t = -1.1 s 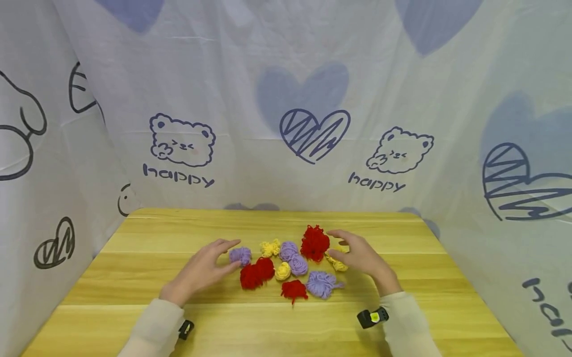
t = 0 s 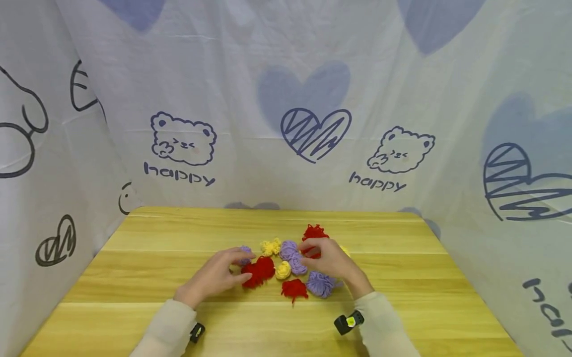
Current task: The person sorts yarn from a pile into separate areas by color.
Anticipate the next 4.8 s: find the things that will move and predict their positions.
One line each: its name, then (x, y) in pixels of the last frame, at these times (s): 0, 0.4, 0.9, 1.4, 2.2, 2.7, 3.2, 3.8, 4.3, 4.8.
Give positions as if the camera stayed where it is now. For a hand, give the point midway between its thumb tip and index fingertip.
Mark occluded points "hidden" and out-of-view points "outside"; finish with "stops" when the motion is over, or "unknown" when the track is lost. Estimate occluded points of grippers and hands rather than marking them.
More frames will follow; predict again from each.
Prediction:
small yellow yarn ball: (283, 270) (283, 270) (283, 270) (280, 276) (283, 275) (287, 272) (295, 267) (308, 263) (316, 262) (324, 259)
right hand: (296, 252) (287, 259) (280, 265) (276, 270) (280, 270) (286, 267) (293, 263) (306, 259) (314, 258) (322, 255)

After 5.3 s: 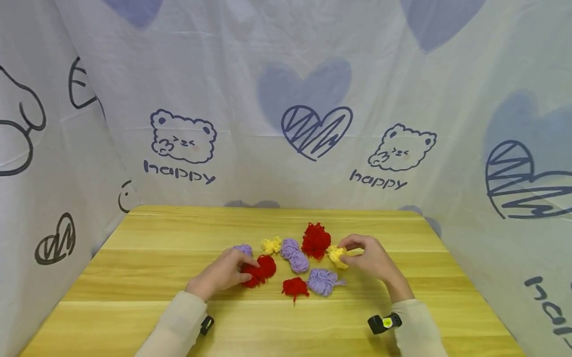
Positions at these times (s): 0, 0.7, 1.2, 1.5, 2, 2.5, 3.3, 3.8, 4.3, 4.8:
small yellow yarn ball: (335, 255) (354, 251) (366, 248) (374, 247) (385, 248) (396, 251) (407, 255) (415, 258) (418, 262) (419, 263)
right hand: (334, 250) (348, 245) (360, 243) (368, 242) (379, 242) (389, 245) (400, 251) (409, 254) stops

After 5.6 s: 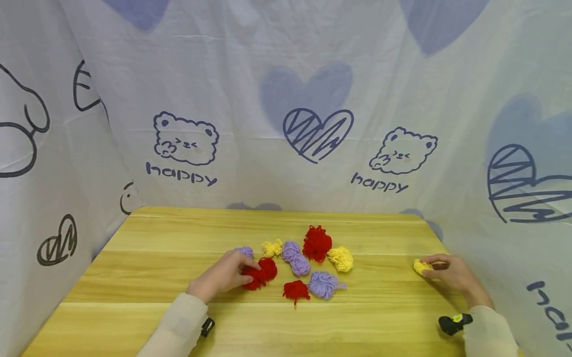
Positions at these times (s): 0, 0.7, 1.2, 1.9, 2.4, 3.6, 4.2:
elongated red yarn bundle: (260, 274) (260, 274) (260, 274) (257, 272) (250, 270) (230, 267) (223, 266)
left hand: (256, 271) (257, 270) (257, 269) (254, 267) (246, 266) (226, 264) (219, 263)

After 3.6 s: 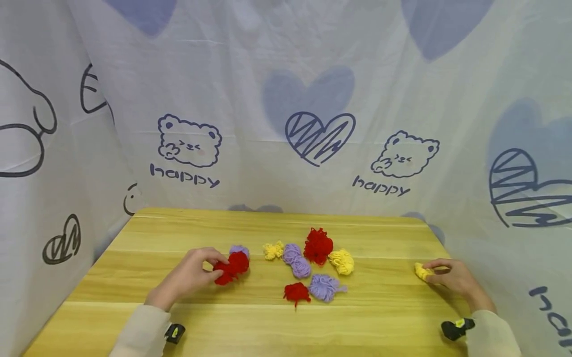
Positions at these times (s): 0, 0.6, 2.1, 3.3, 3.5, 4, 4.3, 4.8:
elongated red yarn bundle: (231, 268) (224, 267) (198, 267) (184, 268) (182, 269) (176, 268) (172, 268) (168, 269)
left hand: (227, 265) (220, 264) (197, 264) (184, 266) (181, 267) (176, 266) (172, 267) (168, 268)

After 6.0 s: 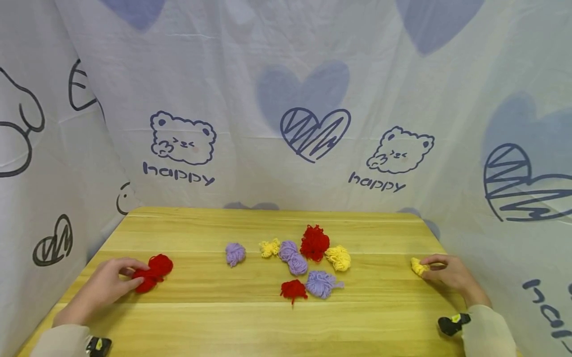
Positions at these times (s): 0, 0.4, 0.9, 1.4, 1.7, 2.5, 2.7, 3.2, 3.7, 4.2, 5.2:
right hand: (412, 266) (412, 266) (412, 265) (412, 264) (410, 263) (395, 244) (386, 242) (362, 241) (349, 245) (342, 248) (332, 254)

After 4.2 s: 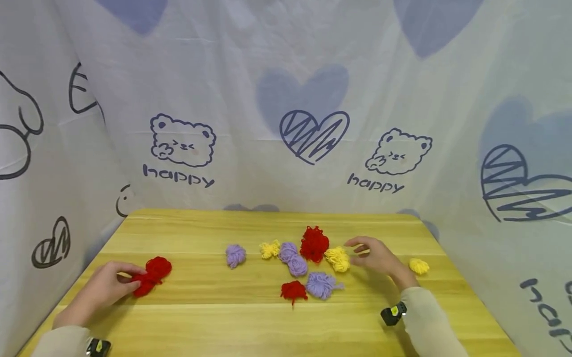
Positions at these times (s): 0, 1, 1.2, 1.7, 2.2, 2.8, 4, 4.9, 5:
large yellow yarn ball: (337, 260) (337, 260) (337, 260) (338, 260) (339, 260) (341, 260) (352, 258) (361, 258) (363, 258)
right hand: (342, 249) (332, 255) (331, 255) (330, 257) (332, 258) (335, 258) (344, 255) (354, 256) (355, 256)

